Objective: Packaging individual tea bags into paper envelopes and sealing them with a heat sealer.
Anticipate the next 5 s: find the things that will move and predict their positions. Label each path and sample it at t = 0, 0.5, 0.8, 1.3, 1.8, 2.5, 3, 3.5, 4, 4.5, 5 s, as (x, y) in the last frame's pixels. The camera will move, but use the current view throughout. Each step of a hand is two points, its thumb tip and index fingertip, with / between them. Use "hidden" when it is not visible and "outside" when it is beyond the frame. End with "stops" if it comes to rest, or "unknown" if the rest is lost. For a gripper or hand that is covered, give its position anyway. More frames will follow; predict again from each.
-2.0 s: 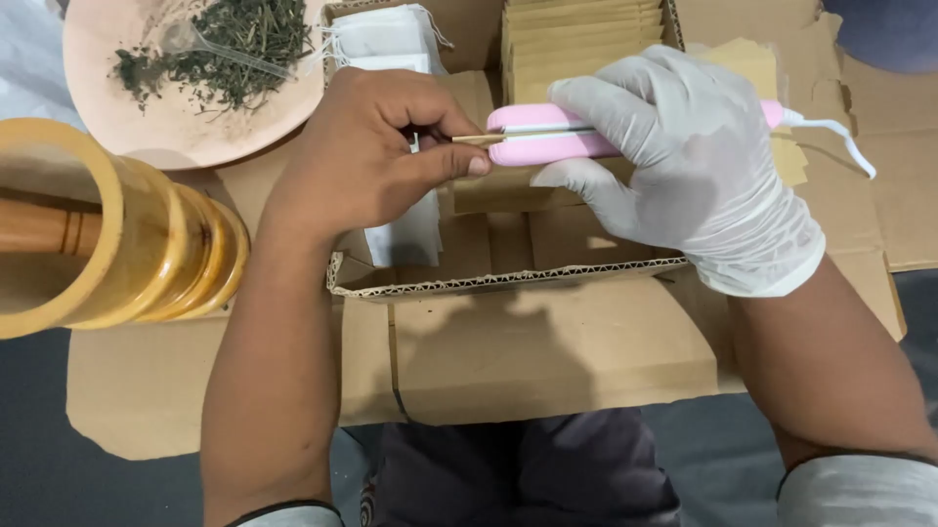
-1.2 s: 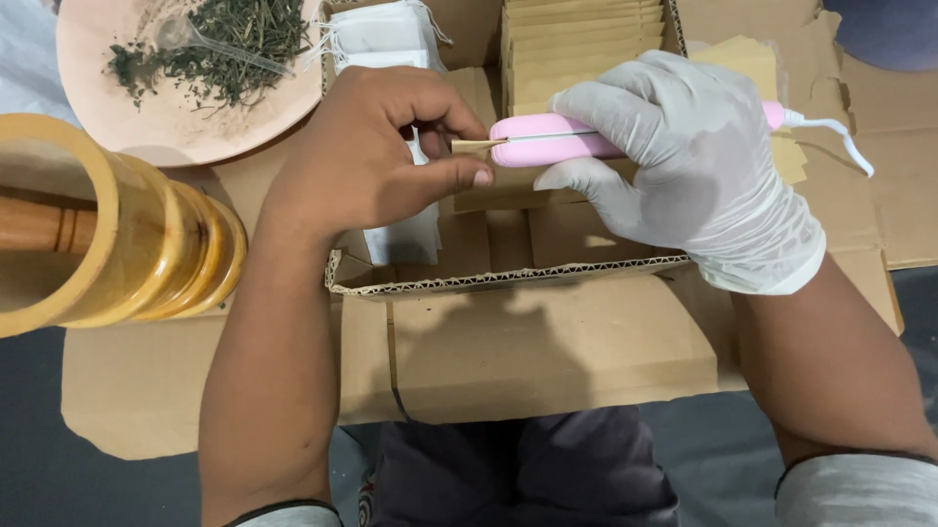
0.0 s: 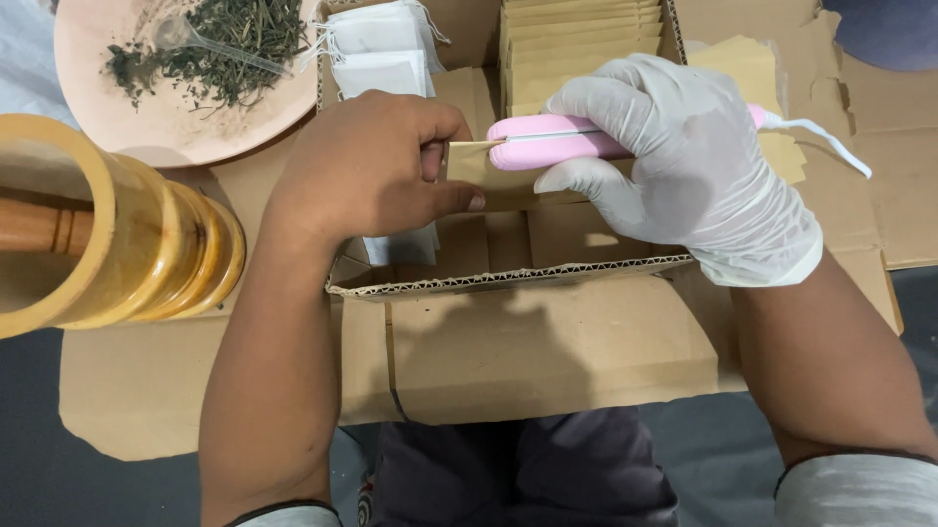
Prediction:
left hand: (470, 199)/(442, 176) (473, 198)/(443, 170) (485, 176)/(455, 170) (492, 177)/(454, 171) (489, 168)/(476, 140) (500, 171)/(471, 175) (494, 174)/(463, 175) (491, 182)/(458, 169) (489, 176)/(489, 149) (483, 185)/(474, 152) (485, 179)/(479, 148)
right hand: (528, 173)/(560, 106) (531, 172)/(562, 110) (535, 169)/(565, 102) (534, 167)/(566, 103) (545, 159)/(568, 100) (529, 157)/(565, 102) (536, 169)/(564, 99) (531, 161)/(563, 100) (538, 169)/(562, 96) (540, 167)/(558, 96) (532, 161)/(558, 95)

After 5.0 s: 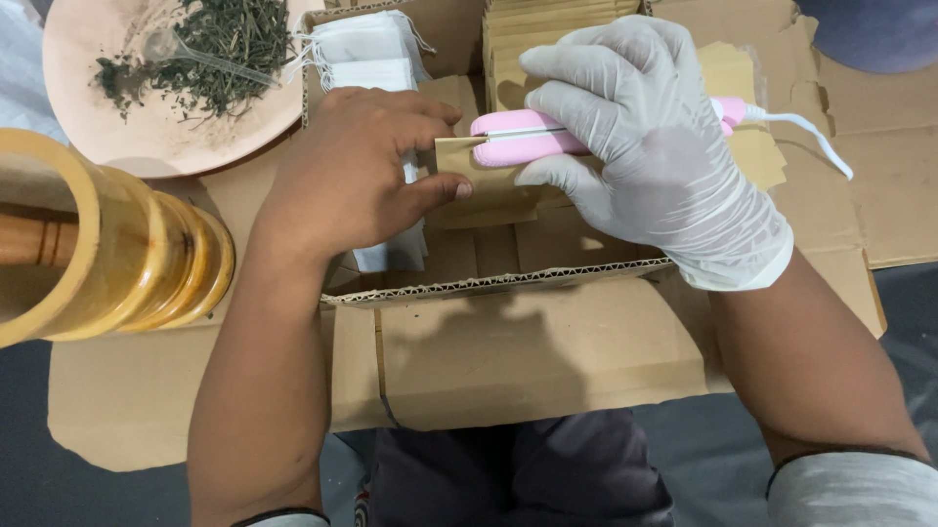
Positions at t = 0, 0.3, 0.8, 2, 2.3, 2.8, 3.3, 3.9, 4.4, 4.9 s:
left hand: (467, 186)/(461, 155) (466, 186)/(459, 159) (466, 186)/(458, 157) (468, 185)/(432, 186) (469, 184)/(418, 195) (468, 182)/(440, 182) (471, 184)/(437, 185) (468, 182)/(435, 184) (468, 184)/(408, 199) (469, 182)/(401, 199)

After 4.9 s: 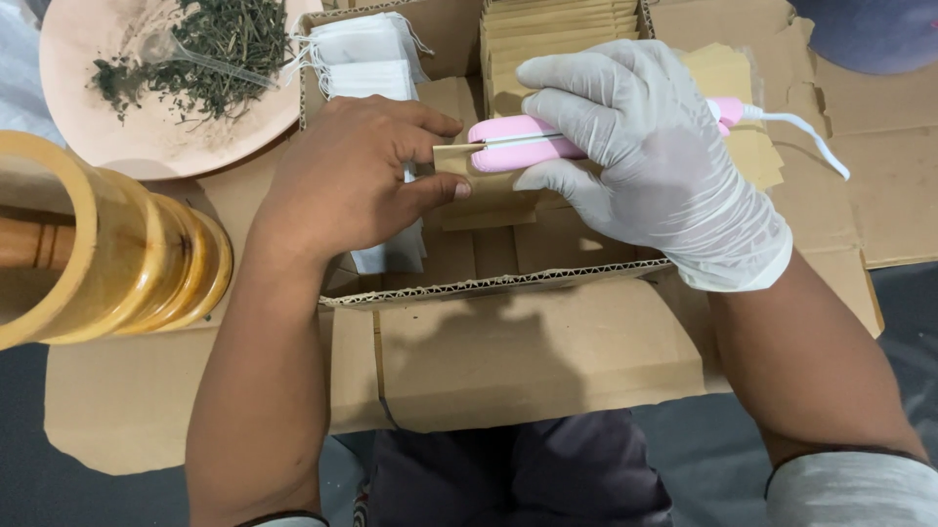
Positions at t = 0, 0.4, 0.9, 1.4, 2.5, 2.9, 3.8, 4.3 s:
pink mini heat sealer: (588, 132) (588, 132) (588, 133) (588, 133) (588, 131) (586, 134) (557, 139) (558, 138)
left hand: (468, 183)/(399, 200) (465, 183)/(419, 196) (466, 185)/(435, 191) (466, 183)/(441, 184) (458, 195)/(438, 179) (457, 178)/(425, 193) (458, 198)/(468, 194) (496, 193)/(476, 159)
right hand: (512, 172)/(533, 110) (511, 171)/(533, 110) (511, 172)/(532, 105) (513, 171)/(533, 109) (510, 173)/(533, 111) (513, 178)/(497, 84) (492, 170)/(493, 98) (496, 161)/(492, 98)

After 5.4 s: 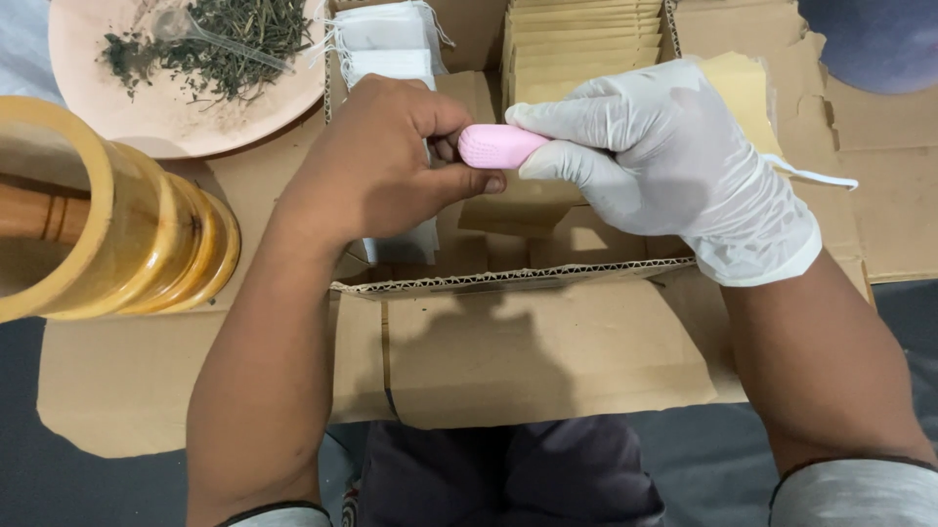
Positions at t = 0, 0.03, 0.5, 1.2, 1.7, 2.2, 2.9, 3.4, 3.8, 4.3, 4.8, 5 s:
pink mini heat sealer: (583, 151) (583, 151) (584, 154) (579, 153) (575, 156) (576, 157) (580, 144) (600, 143) (622, 132) (621, 134) (612, 141) (620, 130)
brown paper envelope: (519, 196) (518, 196) (526, 210) (528, 211) (528, 216) (528, 217) (522, 199) (513, 190) (513, 186) (514, 183) (506, 193) (507, 188)
left hand: (498, 181)/(460, 180) (498, 182)/(460, 181) (515, 210)/(499, 133) (510, 189)/(501, 150) (506, 196)/(497, 155) (509, 197)/(498, 160) (499, 192)/(495, 115) (480, 177)/(490, 125) (480, 172)/(479, 122) (497, 141)/(482, 147) (484, 156)/(471, 162) (489, 133)/(458, 154)
right hand: (523, 151)/(509, 120) (521, 152)/(508, 122) (525, 161)/(517, 123) (519, 163)/(508, 126) (517, 166)/(504, 130) (519, 167)/(490, 131) (525, 155)/(517, 100) (526, 182)/(538, 82) (543, 171)/(562, 83) (543, 166)/(560, 91) (537, 177)/(551, 107) (546, 171)/(558, 89)

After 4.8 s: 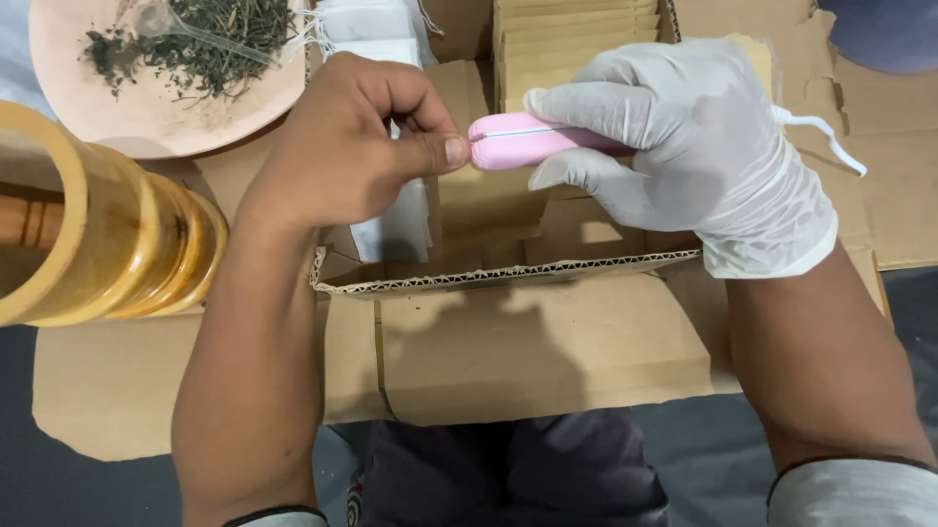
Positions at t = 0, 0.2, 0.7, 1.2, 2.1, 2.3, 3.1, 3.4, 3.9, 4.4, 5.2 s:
pink mini heat sealer: (604, 132) (613, 120) (610, 128) (636, 114) (654, 323) (637, 354) (623, 320) stops
brown paper envelope: (494, 189) (495, 184) (493, 186) (493, 175) (495, 166) (496, 164) (508, 131) (547, 128) (573, 142) (572, 160) (570, 126)
left hand: (471, 150)/(458, 157) (475, 126)/(443, 149) (484, 172)/(455, 167) (478, 157)/(456, 140) (473, 122)/(451, 152) (474, 119)/(461, 147) (456, 66)/(395, 125) (473, 100)/(409, 153) (484, 155)/(498, 118) (480, 185)/(515, 131) (477, 204)/(514, 146)
right hand: (526, 171)/(538, 97) (535, 165)/(545, 78) (533, 172)/(545, 86) (560, 170)/(571, 56) (607, 326)/(584, 244) (571, 388)/(582, 308) (564, 199)/(582, 82) (588, 111)/(568, 73) (584, 92)/(551, 91) (596, 78)/(556, 61) (589, 164)/(604, 74)

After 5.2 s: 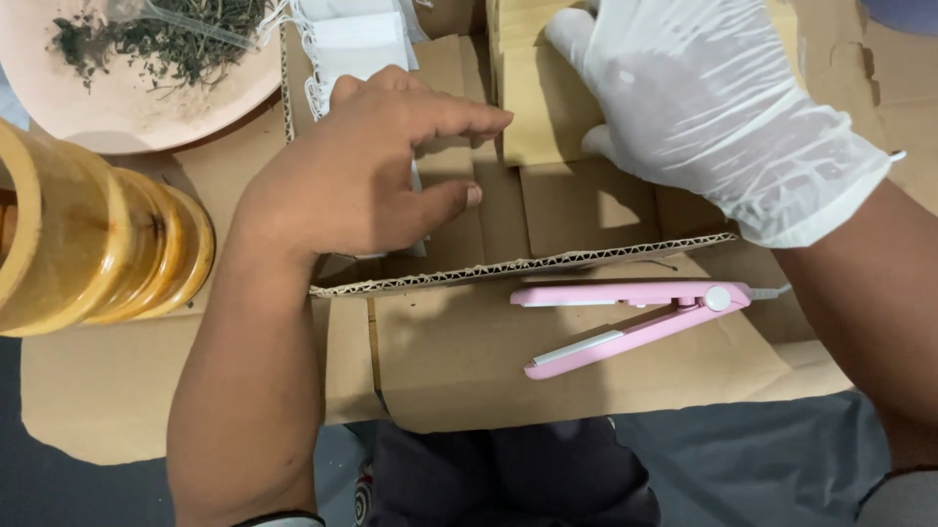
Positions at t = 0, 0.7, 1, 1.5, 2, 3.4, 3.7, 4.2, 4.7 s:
white drawstring tea bag: (378, 193) (378, 193) (378, 193) (378, 193) (378, 193) (387, 156) (376, 157) (374, 140) (488, 135)
left hand: (471, 196)/(511, 131) (471, 193)/(507, 129) (469, 192)/(508, 126) (448, 109)/(467, 52) (388, 110)/(402, 95) (348, 107)/(352, 131) (324, 108)/(346, 130) (386, 175)/(360, 20) (454, 154)/(436, 60)
right hand: (593, 147)/(609, 46) (571, 167)/(561, 66) (557, 172)/(540, 90) (539, 178)/(521, 69) (504, 180)/(467, 64) (433, 202)/(430, 140) (389, 230)/(438, 174) (376, 182)/(417, 170) (491, 179)/(521, 183)

